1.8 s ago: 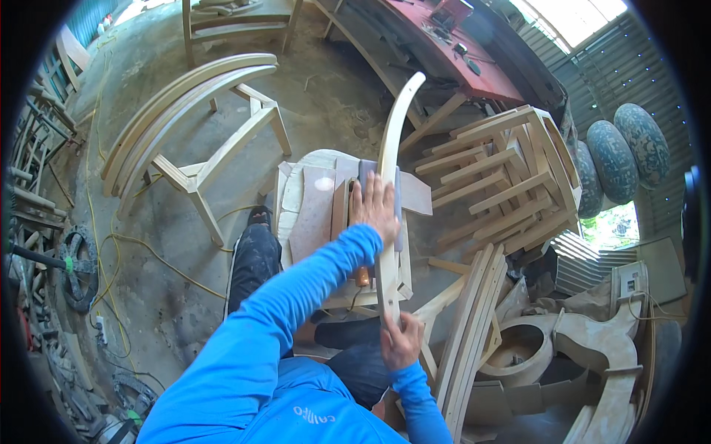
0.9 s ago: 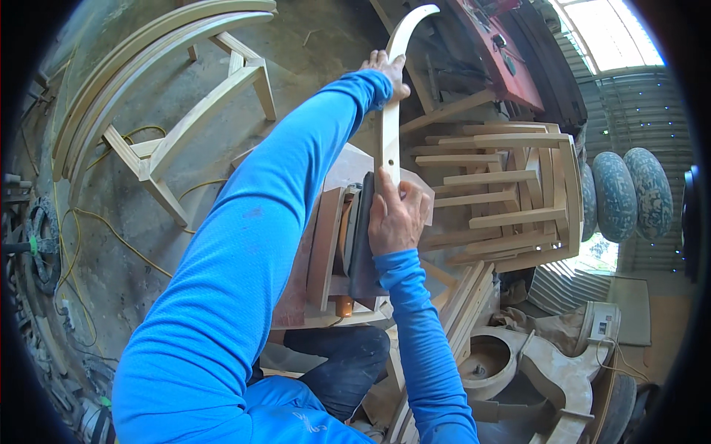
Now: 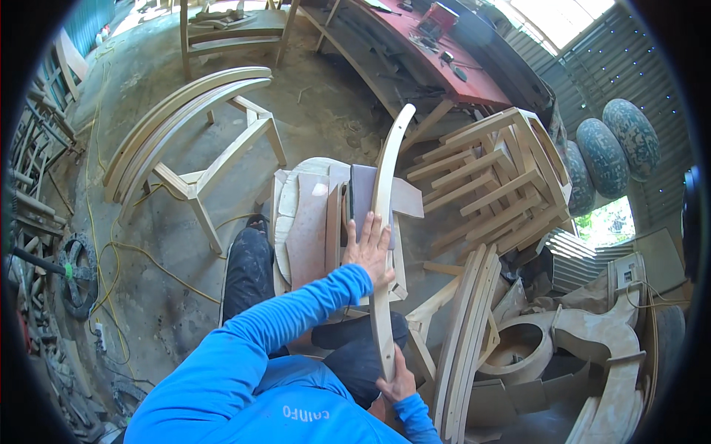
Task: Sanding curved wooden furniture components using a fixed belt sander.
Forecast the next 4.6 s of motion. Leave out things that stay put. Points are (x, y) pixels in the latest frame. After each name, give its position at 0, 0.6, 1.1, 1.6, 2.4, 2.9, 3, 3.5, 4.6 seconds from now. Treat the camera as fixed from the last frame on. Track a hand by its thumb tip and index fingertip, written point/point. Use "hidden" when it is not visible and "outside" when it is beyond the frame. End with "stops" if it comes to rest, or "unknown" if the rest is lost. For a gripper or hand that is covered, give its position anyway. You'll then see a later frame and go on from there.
curved wooden rail: (380, 235) (364, 192) (368, 251) (366, 314) (372, 267) (372, 331) (377, 331) (453, 344) (521, 249)
right hand: (381, 376)/(398, 342) (389, 308)/(401, 271) (388, 371)/(400, 343) (392, 431)/(400, 414) (394, 392)/(402, 376) (403, 443)/(412, 427) (411, 439)/(420, 423) (549, 433)/(563, 440) unknown

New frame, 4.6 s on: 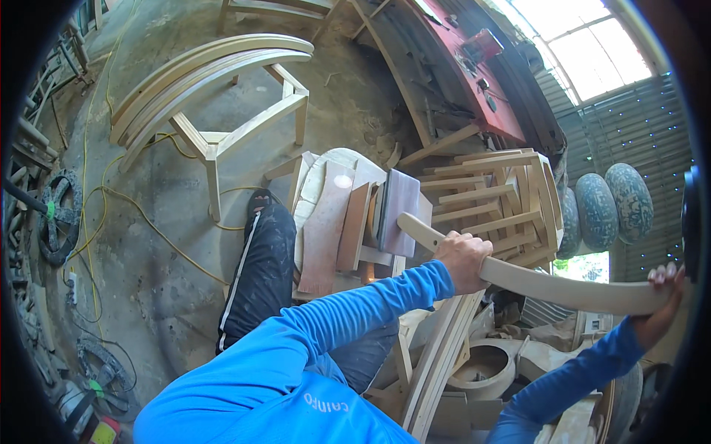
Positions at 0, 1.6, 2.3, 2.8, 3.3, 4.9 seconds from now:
curved wooden rail: (533, 284) (502, 284) (525, 263) (535, 261) (529, 269) (545, 290)
left hand: (486, 276)/(480, 260) (458, 241)/(458, 228) (477, 260)/(469, 245) (492, 260)/(488, 243) (488, 266)/(483, 250) (490, 265)/(489, 247)
right hand: (678, 280)/(678, 260) (616, 349)/(619, 343) (676, 230)/(673, 214) (682, 233)/(677, 235) unknown

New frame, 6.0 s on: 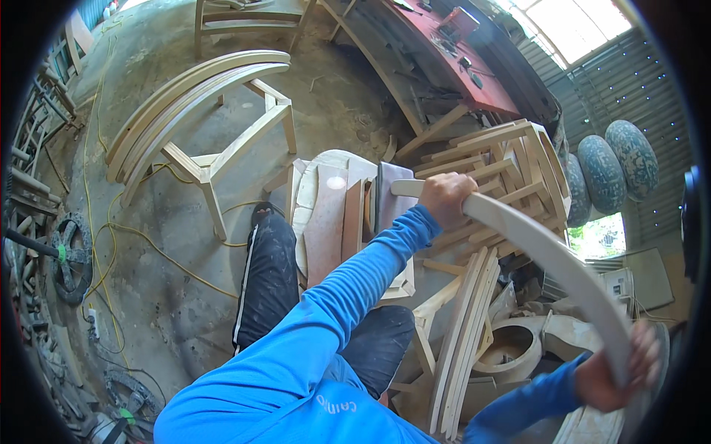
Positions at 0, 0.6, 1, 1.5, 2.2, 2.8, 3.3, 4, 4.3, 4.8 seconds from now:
curved wooden rail: (539, 242) (462, 315) (425, 322) (414, 275) (406, 233) (408, 262) (407, 248) (399, 189) (416, 248) (411, 232)
left hand: (472, 201)/(469, 190) (450, 274)/(455, 269) (428, 317)/(444, 292) (428, 256)/(429, 235) (412, 199)/(412, 172) (412, 207)/(411, 179) (410, 195)/(406, 166) (395, 145)/(382, 120) (418, 207)/(403, 170) (407, 176)/(394, 145)
right hand: (636, 377)/(635, 380) (449, 435)/(473, 406) (415, 423)/(427, 407) (402, 373)/(411, 366) (404, 330)/(413, 325) (394, 388)/(409, 374) (401, 379)/(413, 368) (399, 301)/(420, 279) (400, 381)/(419, 362) (403, 354)/(425, 332)

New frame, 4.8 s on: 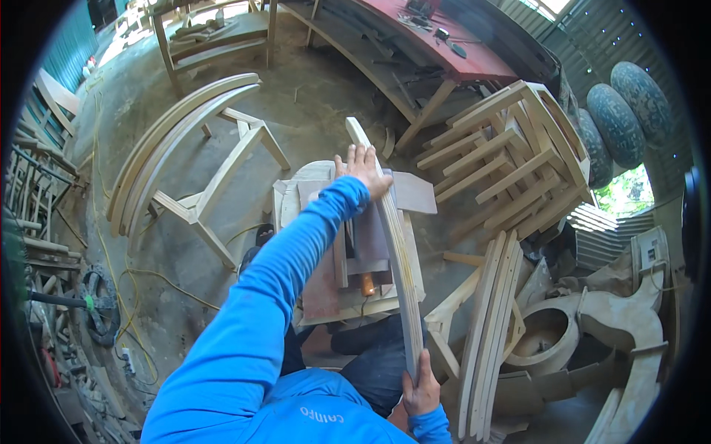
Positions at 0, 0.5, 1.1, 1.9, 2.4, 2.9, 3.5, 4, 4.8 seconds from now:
curved wooden rail: (397, 242) (382, 175) (398, 251) (385, 211) (382, 203) (385, 255) (380, 248) (377, 228) (395, 237)
left hand: (386, 177)/(367, 145) (370, 132)/(349, 107) (398, 215)/(378, 173) (382, 151)/(362, 121) (381, 151)/(363, 119) (394, 216)/(382, 174) (389, 190)/(377, 151) (336, 213)/(311, 175) (242, 336)/(233, 313)
right hand: (405, 373)/(426, 350) (397, 260)/(411, 222) (394, 383)/(412, 365) (388, 318)/(403, 300) (383, 279)/(400, 258) (369, 355)/(386, 341) (367, 348)/(383, 334) (380, 324)/(394, 307) (392, 331)/(405, 317)

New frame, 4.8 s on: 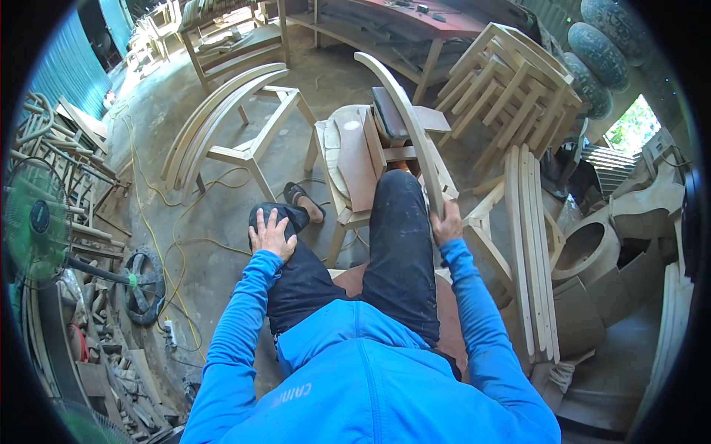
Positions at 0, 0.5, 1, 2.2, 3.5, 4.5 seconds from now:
curved wooden rail: (413, 124) (424, 149) (417, 136) (383, 158) (397, 152) (419, 161)
belt sander on wooden stand: (375, 150) (375, 150) (375, 150) (375, 150) (375, 150) (382, 171)
left hand: (294, 240)/(286, 221) (292, 242)/(284, 224) (277, 247)/(267, 231) (253, 262)/(243, 247) (354, 161)/(343, 138) (328, 127)/(324, 133)
right hand: (433, 214)/(441, 198) (437, 276)/(447, 264) (432, 258)/(441, 242) (423, 256)/(426, 248) (431, 267)/(438, 261) (441, 295)/(446, 293)

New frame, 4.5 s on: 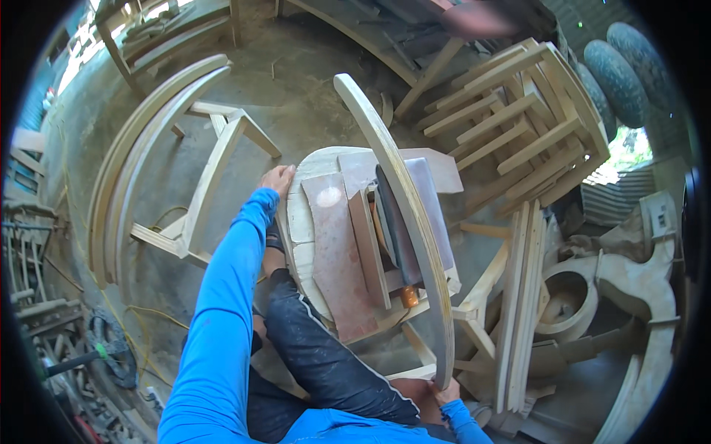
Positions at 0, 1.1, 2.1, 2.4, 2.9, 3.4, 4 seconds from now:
curved wooden rail: (413, 211) (366, 250) (373, 256) (347, 293) (261, 389) (191, 384) (230, 412)
belt sander on wooden stand: (369, 239) (362, 248) (384, 259) (384, 259) (384, 259) (384, 259) (373, 234)
left hand: (293, 166)/(286, 169) (271, 167)/(268, 170) (239, 186)/(239, 183) (219, 253)/(236, 233) (136, 419)/(137, 414) (99, 443)/outside outside
right hand: (429, 383)/(434, 379) (423, 383)/(426, 379) (419, 378)/(423, 373) (420, 378)/(426, 370) (406, 346)/(405, 324) (407, 302)/(396, 296) (414, 271)/(411, 271)

